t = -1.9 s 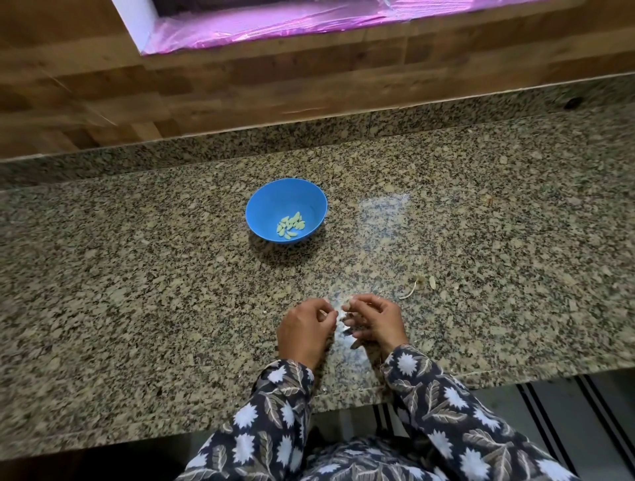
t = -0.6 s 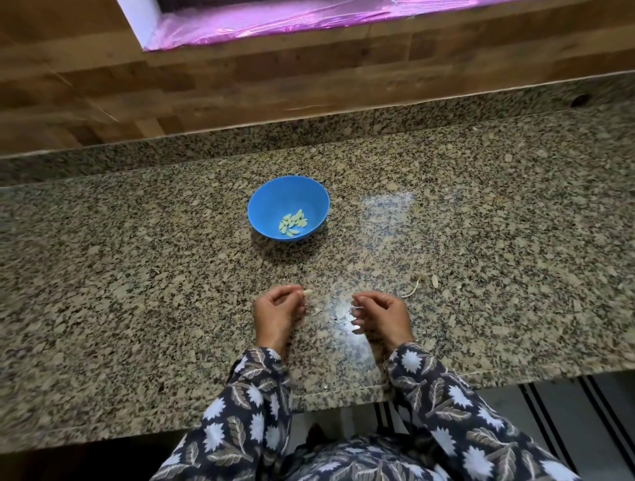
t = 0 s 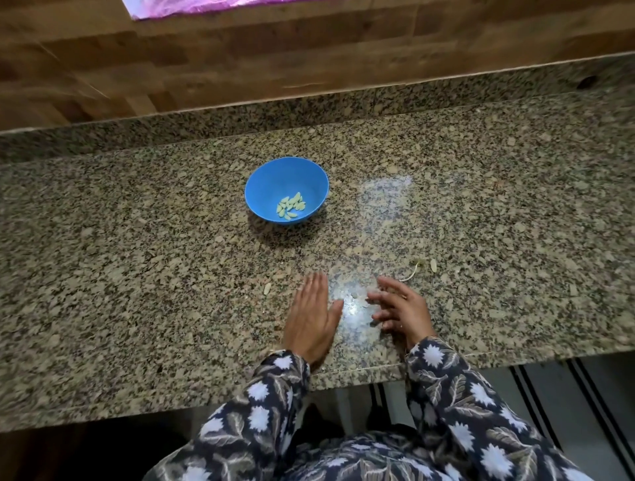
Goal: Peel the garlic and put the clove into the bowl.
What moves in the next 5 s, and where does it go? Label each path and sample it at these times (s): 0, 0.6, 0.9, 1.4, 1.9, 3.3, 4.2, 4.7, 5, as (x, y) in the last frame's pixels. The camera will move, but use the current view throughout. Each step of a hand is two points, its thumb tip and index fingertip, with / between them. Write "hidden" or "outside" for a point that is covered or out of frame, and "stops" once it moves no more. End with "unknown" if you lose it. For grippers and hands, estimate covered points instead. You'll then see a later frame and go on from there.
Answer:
bunch of garlic skins: hidden hidden hidden (355, 325) (354, 321) (446, 327) (403, 331) (445, 326) (412, 313)
thin dry garlic stem: (412, 274) (412, 274) (412, 274) (412, 274) (412, 274) (412, 274) (412, 274) (428, 292) (395, 312)
left hand: (340, 301)/(322, 270) (356, 333)/(369, 314) (311, 329)/(316, 312) (349, 310)/(351, 301) (267, 287)/(259, 277) (391, 357)/(400, 340) (393, 296)/(403, 288) (426, 294)/(429, 284) (327, 298)/(326, 281)
right hand: (383, 292)/(376, 279) (406, 288)/(395, 284) (373, 290)/(361, 291) (341, 299)/(327, 298) (347, 296)/(332, 299) (449, 302)/(437, 295) (402, 307)/(387, 303) (446, 302)/(435, 295) (417, 291)/(405, 283)

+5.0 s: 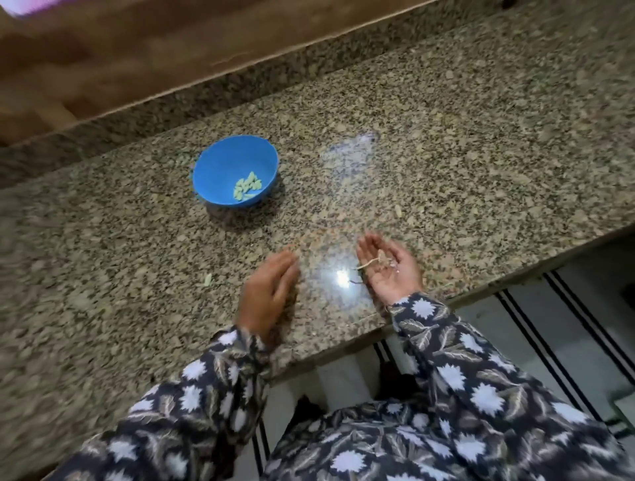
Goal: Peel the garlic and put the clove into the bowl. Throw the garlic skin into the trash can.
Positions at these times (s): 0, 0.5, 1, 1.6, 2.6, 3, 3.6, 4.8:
bunch of garlic skins: (384, 260) (418, 304) (444, 308) (291, 301) outside outside hidden hidden
thin dry garlic stem: (368, 263) (393, 301) (417, 305) (277, 319) outside outside hidden hidden
left hand: (299, 266)/(297, 251) (341, 316)/(339, 269) (356, 313)/(376, 305) (221, 339)/(222, 334) outside outside outside outside
right hand: (385, 238)/(371, 232) (430, 286)/(410, 275) (451, 284)/(434, 275) (286, 281)/(265, 292) outside outside outside outside

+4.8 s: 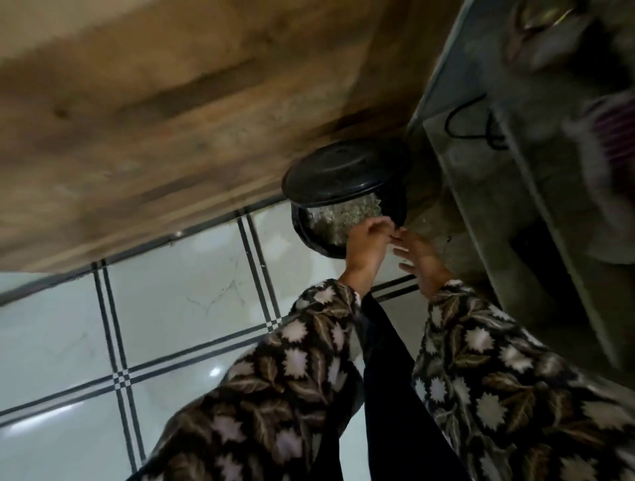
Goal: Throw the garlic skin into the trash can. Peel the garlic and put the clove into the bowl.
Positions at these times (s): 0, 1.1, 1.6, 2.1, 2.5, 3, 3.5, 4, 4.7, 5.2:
left hand: (391, 225)/(397, 221) outside unknown

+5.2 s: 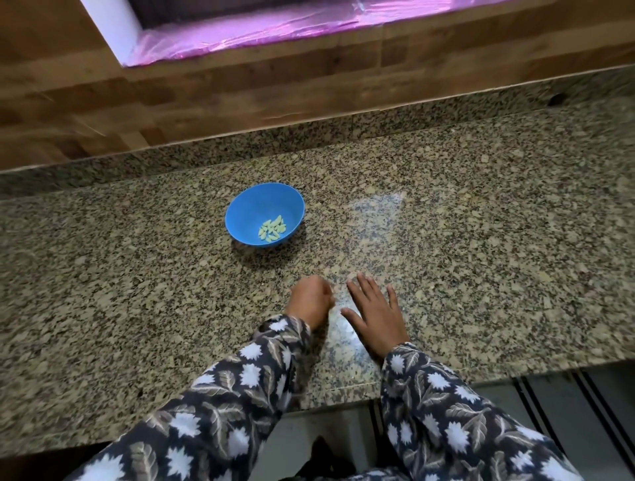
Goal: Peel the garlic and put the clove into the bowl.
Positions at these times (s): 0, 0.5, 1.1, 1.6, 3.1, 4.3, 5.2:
garlic clove: hidden (334, 291) (336, 287) (337, 292) (349, 282) (342, 292) (339, 291)
left hand: (330, 294)/(330, 295) (333, 292)/(336, 289) (334, 286)/(333, 302) (328, 288)/(327, 293) (347, 288)/(345, 278) (342, 292)/(338, 300) (338, 290)/(340, 301)
right hand: (343, 305)/(350, 275) (336, 297)/(330, 296) (338, 284)/(335, 282) (336, 292)/(338, 301) (345, 283)/(345, 299) (343, 294)/(339, 293) (338, 290)/(337, 288)

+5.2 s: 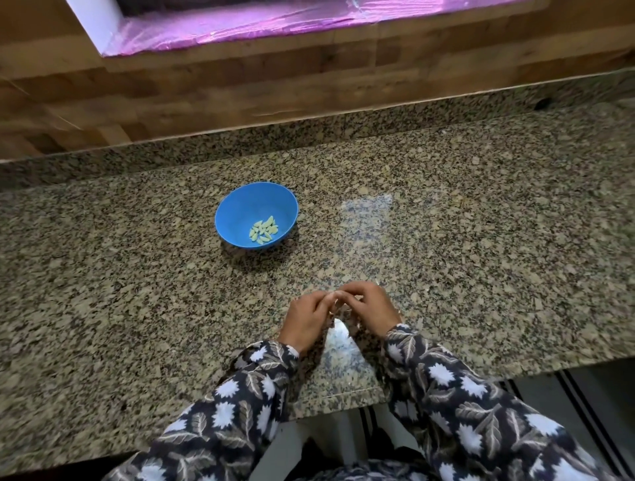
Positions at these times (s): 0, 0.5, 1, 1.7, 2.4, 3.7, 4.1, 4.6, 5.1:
left hand: (333, 293)/(335, 305) (333, 298)/(332, 297) (332, 303)/(334, 299) (332, 309)/(330, 298) (331, 307)/(331, 298) (329, 307)/(330, 293) (331, 305)/(333, 296) (328, 301)/(329, 294) (333, 307)/(331, 296)
right hand: (334, 294)/(332, 291) (339, 298)/(336, 287) (341, 298)/(338, 295) (341, 301)/(335, 291) (332, 301)/(332, 293) (335, 308)/(334, 302) (337, 306)/(334, 298) (340, 302)/(337, 297) (336, 306)/(334, 299)

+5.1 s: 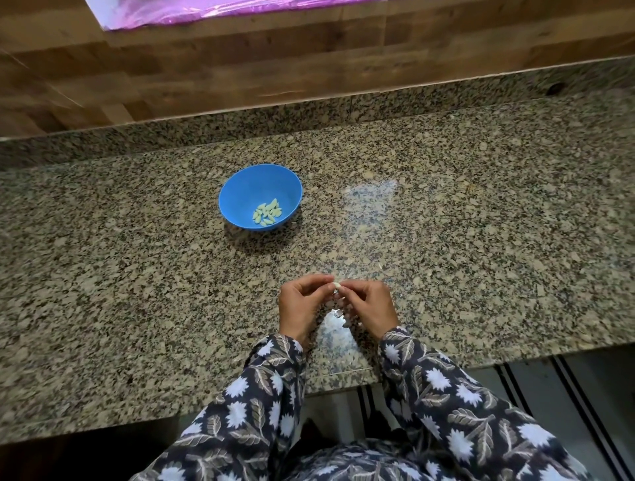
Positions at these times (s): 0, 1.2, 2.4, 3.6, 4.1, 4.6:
garlic clove: (336, 286) (334, 287) (332, 284) (338, 282) (304, 277) hidden
left hand: (336, 289)/(334, 278) (333, 290)/(332, 280) (329, 288)/(327, 275) (333, 287)/(336, 274) (302, 283)/(300, 273) (273, 249)/(270, 235)
right hand: (338, 288)/(336, 282) (335, 293)/(332, 286) (342, 287)/(340, 276) (341, 285)/(335, 285) (346, 287)/(344, 294) (358, 283)/(349, 282)

